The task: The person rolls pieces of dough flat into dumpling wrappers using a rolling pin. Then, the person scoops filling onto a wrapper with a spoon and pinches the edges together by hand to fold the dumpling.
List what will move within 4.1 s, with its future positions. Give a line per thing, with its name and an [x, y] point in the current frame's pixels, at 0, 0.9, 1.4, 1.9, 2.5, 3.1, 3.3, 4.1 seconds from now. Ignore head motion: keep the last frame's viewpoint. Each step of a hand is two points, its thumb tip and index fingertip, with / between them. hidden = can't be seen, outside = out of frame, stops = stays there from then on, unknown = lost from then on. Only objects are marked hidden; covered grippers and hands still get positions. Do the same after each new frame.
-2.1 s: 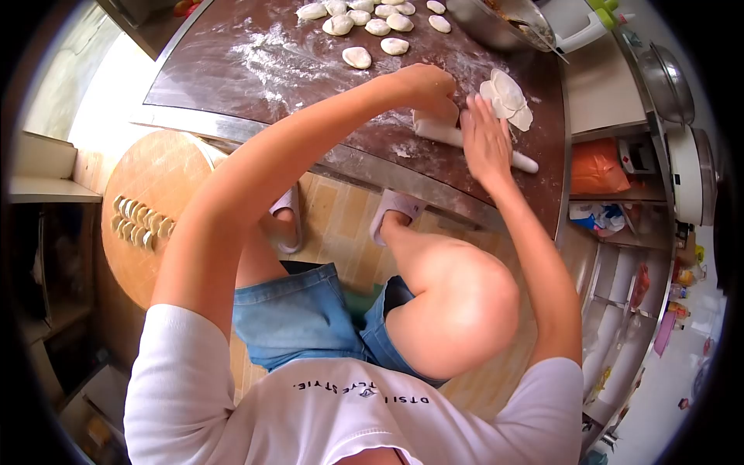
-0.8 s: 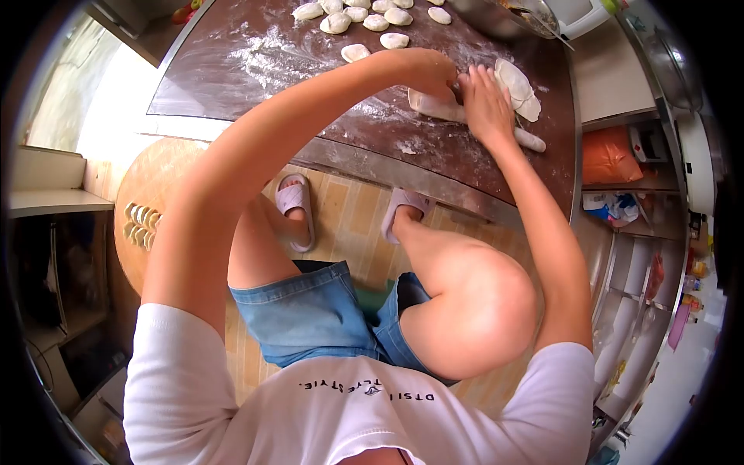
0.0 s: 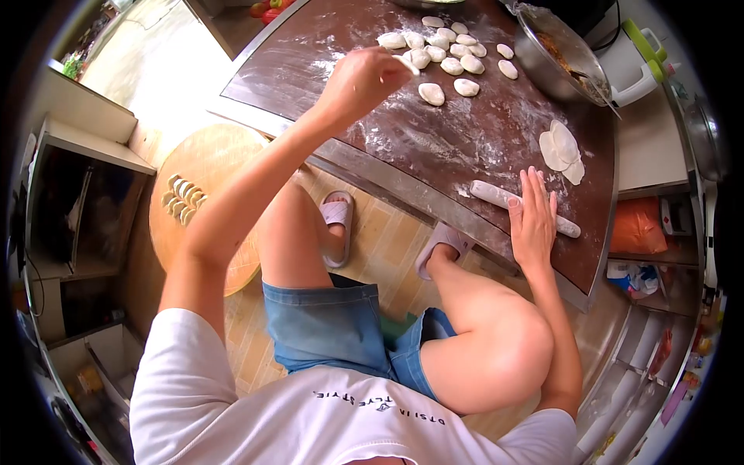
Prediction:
wooden rolling pin: [525, 208] [528, 210] [527, 187] [526, 185] [524, 208] [524, 207] [528, 183] [524, 209]
dough wrapper: [406, 64] [441, 156] [485, 157] stops
left hand: [400, 79]/[405, 72] [455, 143]/[452, 133] [500, 143]/[495, 139] [502, 156]/[501, 144] [494, 156]/[496, 149] [499, 152]/[498, 147] [498, 148]/[499, 144] [500, 145]/[499, 140]
right hand: [512, 199]/[526, 173] [510, 201]/[525, 177] [519, 151]/[532, 134] [521, 148]/[534, 134] [513, 197]/[528, 174] [513, 195]/[528, 172] [519, 142]/[534, 128] [511, 198]/[527, 175]

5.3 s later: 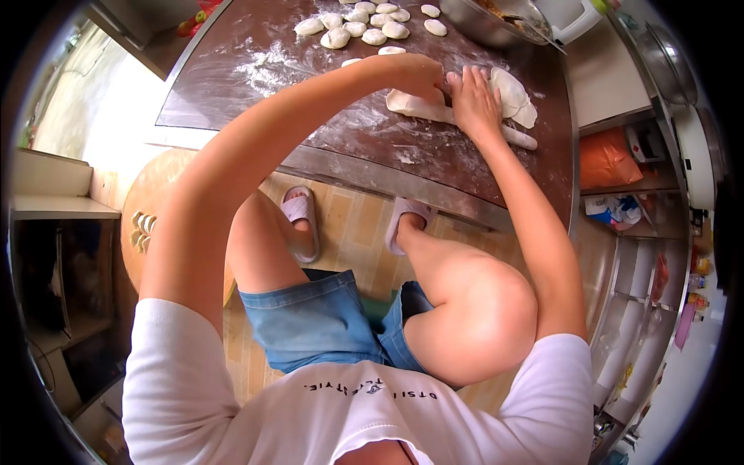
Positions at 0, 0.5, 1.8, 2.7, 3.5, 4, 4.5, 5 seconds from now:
wooden rolling pin: [471, 122] [473, 169] [473, 170] [479, 130] [477, 128] [475, 129] [475, 139] [472, 149]
dough wrapper: [412, 102] [411, 114] [528, 120] stops
dough piece: [392, 51] [392, 51] [275, 70] [429, 115] [425, 111] [418, 110] [415, 115] [416, 117]
left hand: [428, 102]/[429, 94] [428, 108]/[432, 101] [262, 95]/[276, 74] [431, 105]/[430, 100] [432, 107]/[431, 101] [434, 108]/[431, 101] [434, 112]/[426, 107] [431, 111]/[426, 105]
right hand: [452, 80]/[469, 68] [457, 169]/[475, 135] [455, 171]/[466, 141] [457, 87]/[471, 70] [455, 84]/[471, 68] [454, 83]/[468, 72] [450, 106]/[463, 88] [446, 129]/[457, 107]

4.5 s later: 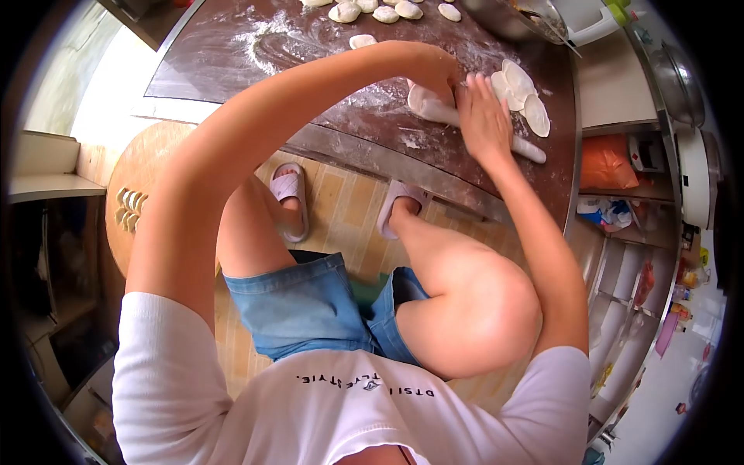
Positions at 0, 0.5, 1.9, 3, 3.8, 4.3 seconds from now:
wooden rolling pin: [484, 129] [481, 139] [475, 154] [479, 129] [473, 156] [474, 147]
right hand: [461, 93]/[475, 76] [456, 116]/[468, 95] [460, 143]/[466, 116] [466, 103]/[477, 84] [461, 148]/[471, 122] [462, 134]/[474, 110]

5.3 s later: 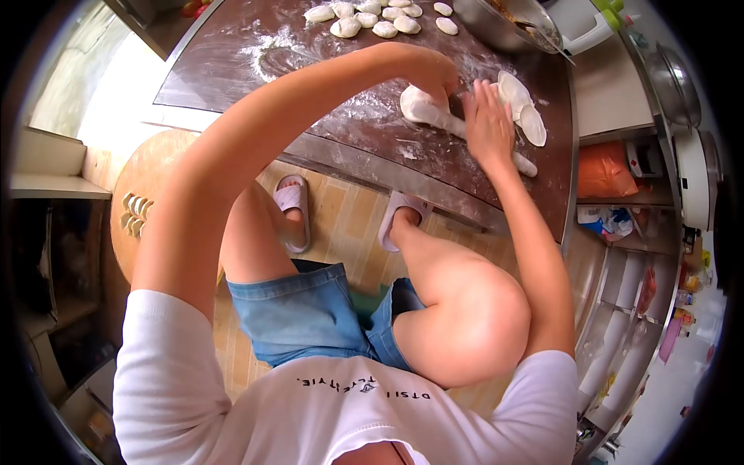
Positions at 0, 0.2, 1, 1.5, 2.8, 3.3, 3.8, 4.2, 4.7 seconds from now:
wooden rolling pin: [477, 136] [470, 158] [471, 172] [476, 169] [472, 170] [479, 138] [481, 144] [482, 174] [483, 174]
dough piece: [421, 103] [425, 111] [471, 116] [498, 66] stops
dough piece: [446, 26] [446, 26] [446, 26] [446, 26] [397, 105] [433, 122] [424, 135] [351, 95] [386, 115]
left hand: [437, 103]/[440, 95] [438, 104]/[443, 98] [493, 106]/[495, 102] [437, 19]/[442, 17] [391, 114]/[394, 107] [443, 119]/[440, 107] [426, 119]/[428, 114] [340, 108]/[346, 104] [386, 102]/[389, 99]
right hand: [464, 102]/[479, 85] [456, 142]/[470, 119] [450, 179]/[469, 146] [454, 176]/[463, 149] [462, 179]/[462, 154] [464, 90]/[480, 72] [461, 101]/[474, 87] [465, 162]/[480, 133] [465, 163]/[478, 136]

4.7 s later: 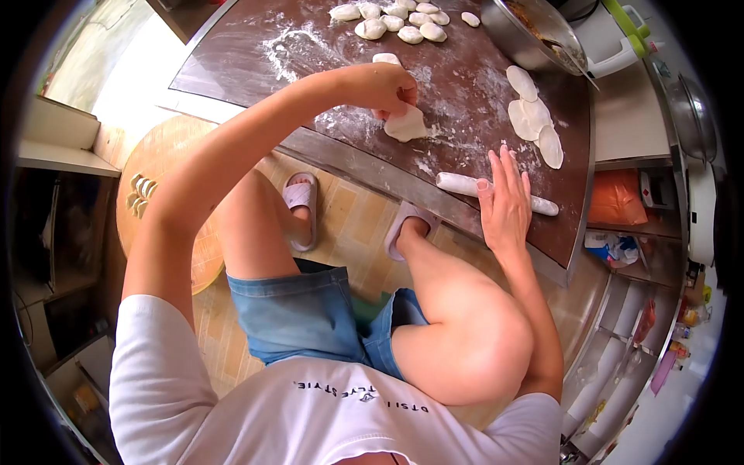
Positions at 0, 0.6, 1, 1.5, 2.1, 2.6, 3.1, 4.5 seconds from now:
wooden rolling pin: [498, 193] [499, 155] [498, 151] [497, 160] [493, 186] [495, 162] [499, 150] [499, 155]
dough piece: [405, 123] [455, 135] [448, 130] [451, 135] [454, 142] [447, 130] [440, 126] [439, 122]
left hand: [406, 110]/[410, 108] [464, 132]/[465, 125] [467, 133]/[463, 124] [464, 136]/[460, 127] [466, 136]/[461, 130] [463, 129]/[461, 123] [456, 124]/[456, 118] [457, 127]/[464, 118]
right hand: [481, 180]/[496, 154] [491, 113]/[506, 100] [494, 101]/[509, 91] [487, 123]/[503, 108] [483, 168]/[497, 146] [486, 127]/[499, 113] [488, 114]/[500, 102] [486, 116]/[497, 103]

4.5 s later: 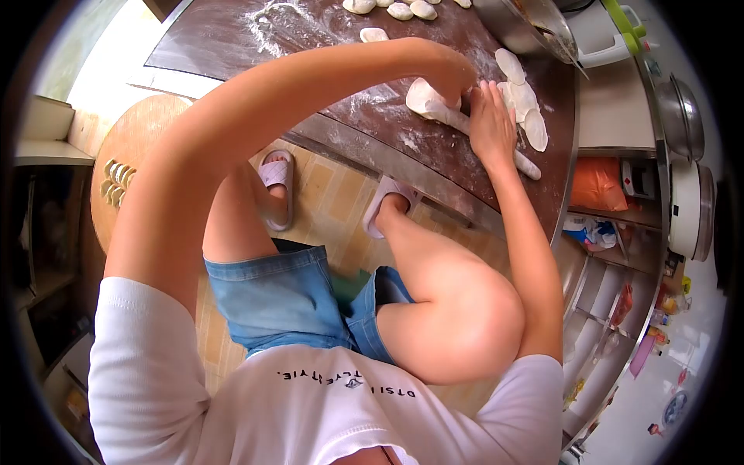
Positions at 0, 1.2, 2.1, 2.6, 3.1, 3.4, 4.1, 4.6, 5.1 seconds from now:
wooden rolling pin: [486, 135] [486, 130] [487, 131] [486, 135] [481, 141] [483, 140] [473, 163] [474, 173] [481, 168]
dough piece: [427, 99] [428, 91] [432, 100] [426, 93] [430, 96] [432, 92] [436, 96] [438, 104] [484, 54]
left hand: [445, 104]/[452, 96] [446, 99]/[448, 93] [450, 99]/[450, 91] [443, 91]/[445, 85] [447, 93]/[453, 88] [447, 92]/[452, 87] [446, 89]/[448, 84] [454, 92]/[455, 87] outside
right hand: [475, 95]/[486, 84] [475, 89]/[489, 77] [475, 94]/[489, 81] [475, 96]/[489, 83] [468, 107]/[484, 92] [468, 100]/[487, 85] [447, 148]/[468, 123] [463, 177]/[479, 146] [469, 177]/[481, 153]

